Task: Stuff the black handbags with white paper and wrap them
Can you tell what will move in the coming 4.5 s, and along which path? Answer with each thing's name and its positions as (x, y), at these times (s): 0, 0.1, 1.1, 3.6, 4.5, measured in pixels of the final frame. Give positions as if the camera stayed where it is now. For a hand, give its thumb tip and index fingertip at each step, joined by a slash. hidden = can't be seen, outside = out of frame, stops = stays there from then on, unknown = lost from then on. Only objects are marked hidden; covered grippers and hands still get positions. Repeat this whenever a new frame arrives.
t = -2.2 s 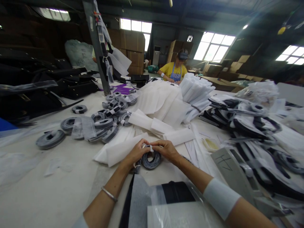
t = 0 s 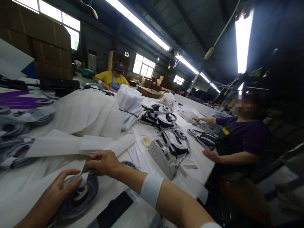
coiled strap in translucent wrap: (80, 195) (80, 194) (76, 199) (91, 207) (100, 207)
left hand: (84, 174)/(78, 172) (85, 176)/(80, 173) (76, 176)/(76, 179) unknown
right hand: (82, 167)/(86, 164) (81, 169)/(91, 158) (79, 184)/(82, 177) (90, 218)/(96, 200) (100, 202)/(92, 205)

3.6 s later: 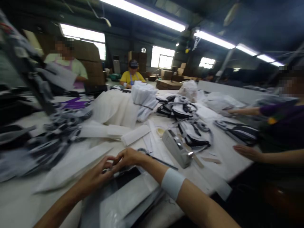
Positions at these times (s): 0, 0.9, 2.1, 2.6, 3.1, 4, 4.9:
coiled strap in translucent wrap: (112, 170) (120, 172) (111, 170) (105, 170) (108, 170) (109, 164) (105, 164)
right hand: (111, 175)/(116, 167) (118, 169)/(114, 169) (115, 163)/(110, 166) (111, 171)/(103, 166) (111, 163)/(106, 161) (167, 135)/(166, 132) (186, 147)/(186, 152)

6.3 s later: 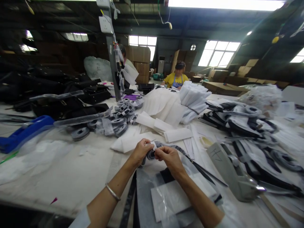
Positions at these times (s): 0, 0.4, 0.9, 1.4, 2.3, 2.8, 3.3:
coiled strap in translucent wrap: (152, 153) (152, 152) (154, 155) (154, 152) (161, 149) (161, 150) (162, 153)
black handbag wrapped in white sheets: (173, 193) (173, 193) (173, 193) (173, 193) (173, 193) (177, 193) (181, 200)
left hand: (155, 145)/(151, 144) (155, 145)/(151, 143) (156, 144)/(152, 145) (157, 143)/(156, 143) (138, 159)/(136, 154) (147, 175)/(142, 166) (153, 194)/(152, 176)
right hand: (156, 148)/(155, 154) (154, 147)/(155, 154) (155, 146)/(155, 142) (157, 143)/(151, 135) unknown

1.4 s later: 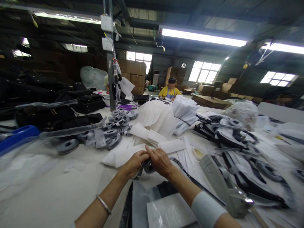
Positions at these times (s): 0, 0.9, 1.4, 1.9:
coiled strap in translucent wrap: (149, 165) (155, 163) (156, 163) (156, 167)
black handbag wrapped in white sheets: (164, 206) (164, 206) (172, 213) (176, 221)
left hand: (152, 155)/(151, 156) (131, 174)/(130, 168) (141, 193)/(136, 182) (147, 214)/(146, 194)

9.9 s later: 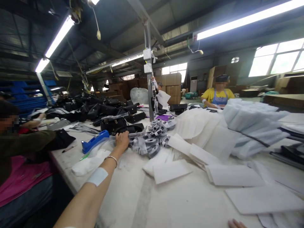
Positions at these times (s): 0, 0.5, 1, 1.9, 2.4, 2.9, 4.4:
black handbag with gold clasp: (129, 131) (130, 143) (134, 182) outside outside outside outside

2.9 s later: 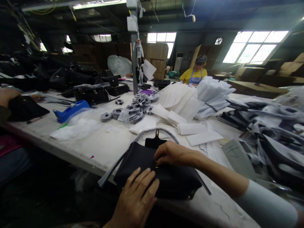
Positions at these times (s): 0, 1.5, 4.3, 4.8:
black handbag with gold clasp: (158, 172) (163, 163) (160, 159) (149, 151)
left hand: (154, 193)/(160, 183) (161, 169)/(168, 159) (129, 152)/(128, 154) (148, 176)/(149, 174)
right hand: (158, 165)/(154, 163) (193, 169)/(185, 160) unknown

